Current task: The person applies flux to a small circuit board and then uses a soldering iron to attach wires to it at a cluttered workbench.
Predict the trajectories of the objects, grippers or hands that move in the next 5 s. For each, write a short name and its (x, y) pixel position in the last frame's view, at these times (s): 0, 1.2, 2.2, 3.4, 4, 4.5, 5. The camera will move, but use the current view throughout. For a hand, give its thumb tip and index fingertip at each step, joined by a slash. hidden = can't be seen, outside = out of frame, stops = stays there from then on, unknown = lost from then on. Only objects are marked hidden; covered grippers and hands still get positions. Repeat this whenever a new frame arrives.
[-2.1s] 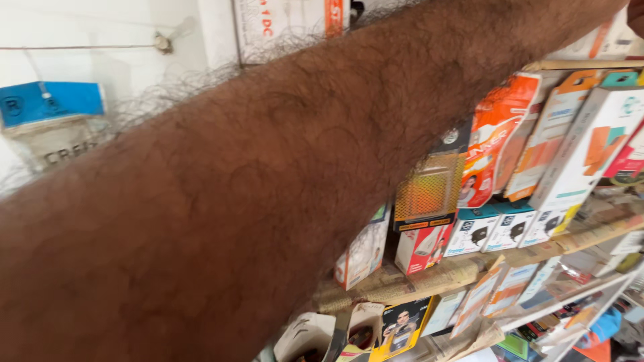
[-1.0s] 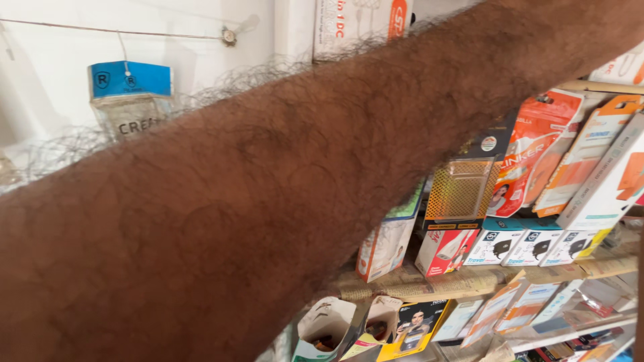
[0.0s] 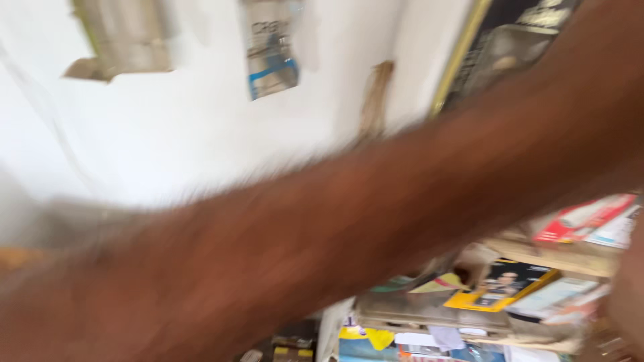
right hand: (609, 158)/(581, 138) outside outside outside outside outside outside

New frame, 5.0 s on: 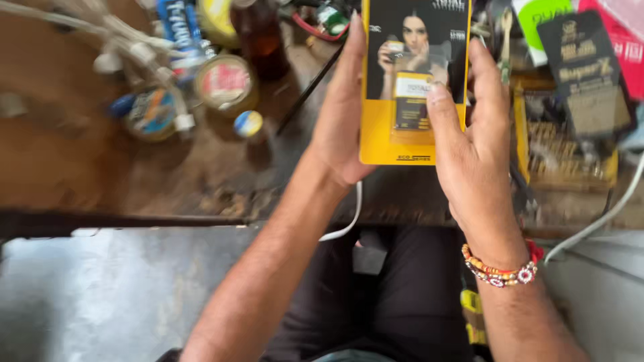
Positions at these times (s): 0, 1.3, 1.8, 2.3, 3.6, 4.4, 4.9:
yellow and black battery package card: (415, 65) outside hidden hidden outside (497, 162) (435, 200)
small Total phone battery: (414, 103) (377, 179) (384, 168) (380, 157) (372, 134) (643, 113) (445, 133)
left hand: (356, 45)/(418, 53) (327, 134)/(383, 135) (322, 137)/(403, 148) (332, 137)/(400, 155) (314, 126)/(381, 133) (505, 101)/(486, 74) (332, 130)/(306, 109)
right hand: (432, 99)/(468, 55) (365, 219)/(372, 155) (366, 209)/(397, 86) (364, 186)/(387, 79) (397, 144)/(419, 98) outside (455, 140)/(458, 121)

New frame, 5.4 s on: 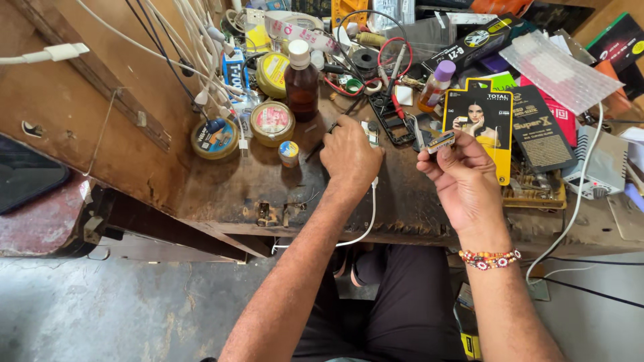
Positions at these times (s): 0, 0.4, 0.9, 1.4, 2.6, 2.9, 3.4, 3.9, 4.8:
small Total phone battery: (441, 143) (434, 144) (416, 150) (410, 146) (408, 132) (406, 137) (396, 140) (378, 147) (378, 150)
small green phone circuit board: (371, 139) (369, 135) (365, 147) (365, 148) (358, 146) stops
white USB charging cable: (367, 230) (369, 232) (371, 235) (369, 239) (352, 223) stops
left hand: (377, 150)/(346, 128) (372, 144)/(352, 135) (363, 139)/(369, 138) (363, 149)/(376, 137) (368, 158)/(376, 139) (367, 157)/(375, 139) (361, 145)/(378, 137) (362, 148)/(381, 136) (364, 147)/(382, 133)
right hand: (446, 150)/(447, 135) (441, 149)/(441, 135) (409, 158)/(407, 139) (410, 138)/(407, 130) (421, 122)/(406, 135) (417, 126)/(405, 132) (402, 138)/(397, 122) (388, 139)/(389, 128) (386, 139)/(385, 130)

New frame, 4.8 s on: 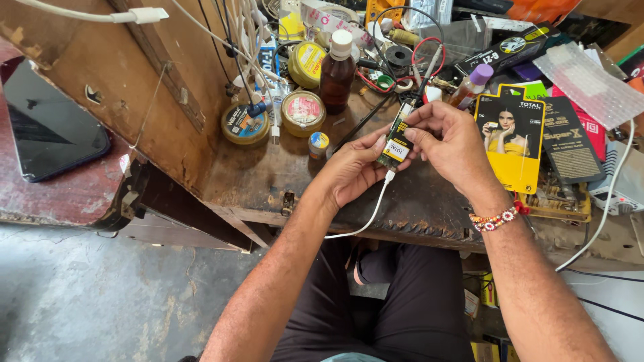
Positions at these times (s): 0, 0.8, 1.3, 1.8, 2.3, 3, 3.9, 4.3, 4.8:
small green phone circuit board: (396, 135) (390, 136) (389, 136) (390, 136) (390, 137) (397, 135) (416, 125) (423, 125) (424, 126)
white USB charging cable: (370, 219) (368, 213) (367, 212) (368, 212) (366, 213) (378, 206) (408, 190) (415, 191) (416, 191)
left hand: (383, 140)/(401, 126) (379, 139)/(395, 124) (379, 139)/(392, 123) (381, 140)/(393, 122) (386, 133)/(398, 124) (380, 116)/(391, 120) (379, 131)/(384, 122) (371, 137)/(377, 127) (369, 142)/(376, 133)
right hand: (407, 132)/(407, 123) (400, 151)/(397, 124) (398, 153)/(398, 124) (393, 165)/(397, 126) (392, 161)/(400, 130) (412, 146)/(404, 132) (449, 132)/(421, 134) (453, 130)/(423, 131) (455, 128)/(425, 130)

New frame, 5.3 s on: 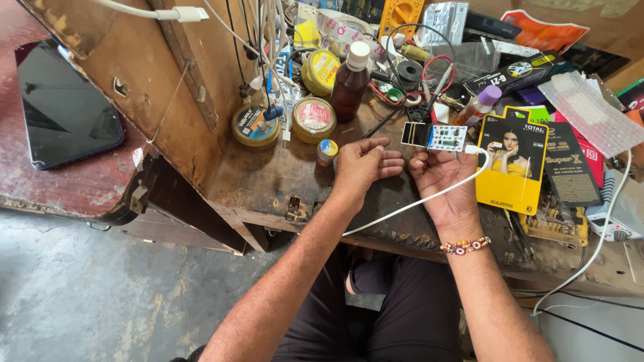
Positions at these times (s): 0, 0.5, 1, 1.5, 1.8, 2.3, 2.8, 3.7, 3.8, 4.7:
small Total phone battery: hidden hidden hidden hidden hidden hidden (429, 132) (418, 149) (418, 150) hidden
small green phone circuit board: (435, 136) (437, 137) (437, 137) (435, 137) (433, 133) (440, 126) (424, 129) (414, 142) (414, 142) (449, 129)
white USB charging cable: (423, 199) (424, 202) (424, 203) (424, 204) (420, 203) (418, 199) (395, 201) (388, 222) (387, 222) (432, 210)
left hand: (379, 147)/(387, 141) (379, 149)/(387, 141) (380, 149)/(388, 141) (379, 150)/(387, 143) (390, 138)/(395, 128) (428, 110)/(432, 98) (416, 122)/(429, 135) (407, 145)/(415, 150) (406, 147)/(413, 150) (464, 139)/(448, 145)
right hand: (465, 142)/(436, 139) (467, 143)/(438, 141) (467, 144)/(437, 140) (467, 142)/(438, 139) (466, 142)/(438, 137) (456, 136)/(440, 129) (434, 141)/(436, 122) (420, 168)/(426, 134) (418, 169)/(425, 135) (449, 162)/(457, 125)

